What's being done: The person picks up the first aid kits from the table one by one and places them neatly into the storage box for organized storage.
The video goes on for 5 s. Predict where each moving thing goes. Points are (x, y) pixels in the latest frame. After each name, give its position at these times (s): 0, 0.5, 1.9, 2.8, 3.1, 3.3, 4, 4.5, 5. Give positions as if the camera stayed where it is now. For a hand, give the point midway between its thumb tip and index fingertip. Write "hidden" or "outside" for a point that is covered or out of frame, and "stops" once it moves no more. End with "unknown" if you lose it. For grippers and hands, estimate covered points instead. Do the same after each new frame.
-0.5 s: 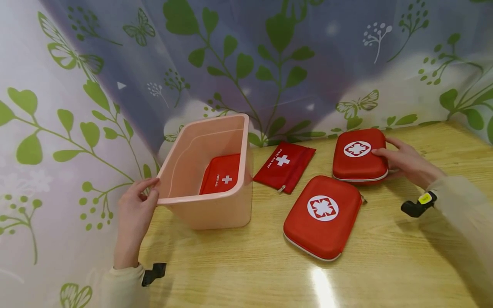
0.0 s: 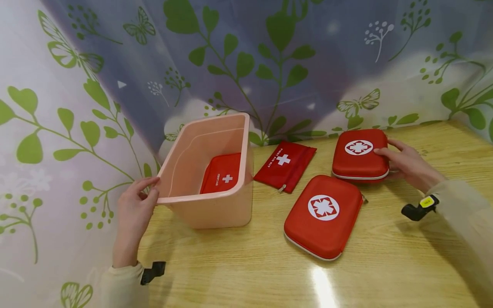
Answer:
red hard-shell first aid case: (360, 154) (360, 149) (353, 142) (348, 135) (346, 132) (344, 131) (339, 126) (334, 120) (328, 116)
right hand: (372, 144) (373, 139) (369, 130) (364, 124) (362, 121) (361, 119) (356, 115) (352, 108) (347, 105)

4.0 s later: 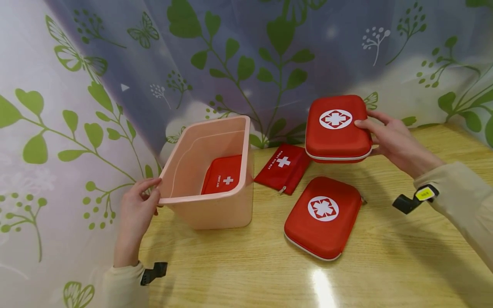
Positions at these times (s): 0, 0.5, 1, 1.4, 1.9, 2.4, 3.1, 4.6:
red hard-shell first aid case: (338, 128) (333, 122) (328, 119) (324, 118) (315, 116) (304, 115) (290, 119) (258, 119)
right hand: (354, 117) (351, 111) (345, 107) (342, 106) (333, 104) (322, 105) (309, 108) (279, 108)

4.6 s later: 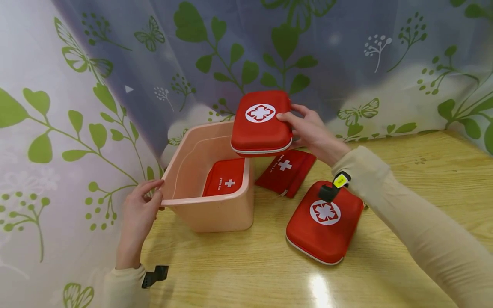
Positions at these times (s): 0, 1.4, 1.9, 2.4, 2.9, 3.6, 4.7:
red hard-shell first aid case: (262, 122) (239, 131) (229, 135) (220, 145) (215, 151) (212, 160) (220, 173)
right hand: (283, 112) (259, 118) (247, 122) (236, 129) (223, 133) (218, 140) (241, 143)

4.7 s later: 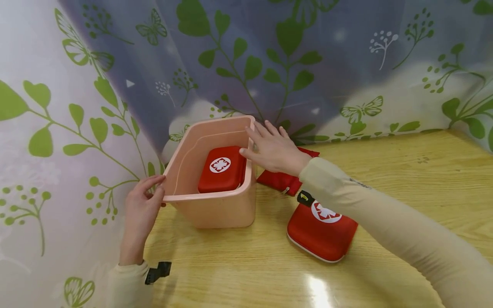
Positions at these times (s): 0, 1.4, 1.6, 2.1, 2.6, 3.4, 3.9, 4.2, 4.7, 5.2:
right hand: (244, 140) (274, 140) (280, 141) (294, 142) (303, 151) (311, 173) (314, 184) (316, 190) stops

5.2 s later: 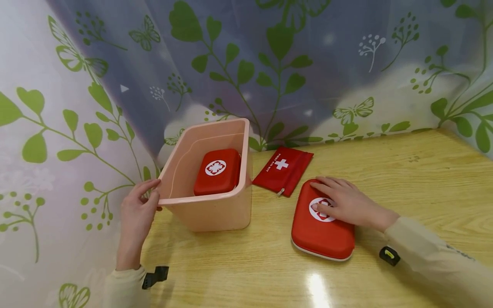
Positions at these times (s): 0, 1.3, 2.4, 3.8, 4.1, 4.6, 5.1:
right hand: (309, 194) (314, 186) (324, 187) (329, 188) (330, 189) (329, 188) (329, 182)

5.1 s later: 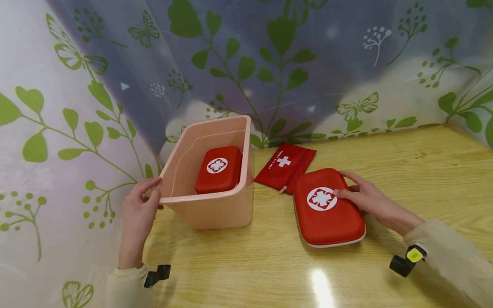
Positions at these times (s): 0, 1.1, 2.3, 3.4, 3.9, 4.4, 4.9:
red hard-shell first aid case: (328, 208) (331, 187) (330, 168) (330, 162) (329, 158) (326, 154) (324, 149)
right hand: (332, 180) (338, 162) (340, 144) (340, 138) (340, 135) (337, 130) (335, 126)

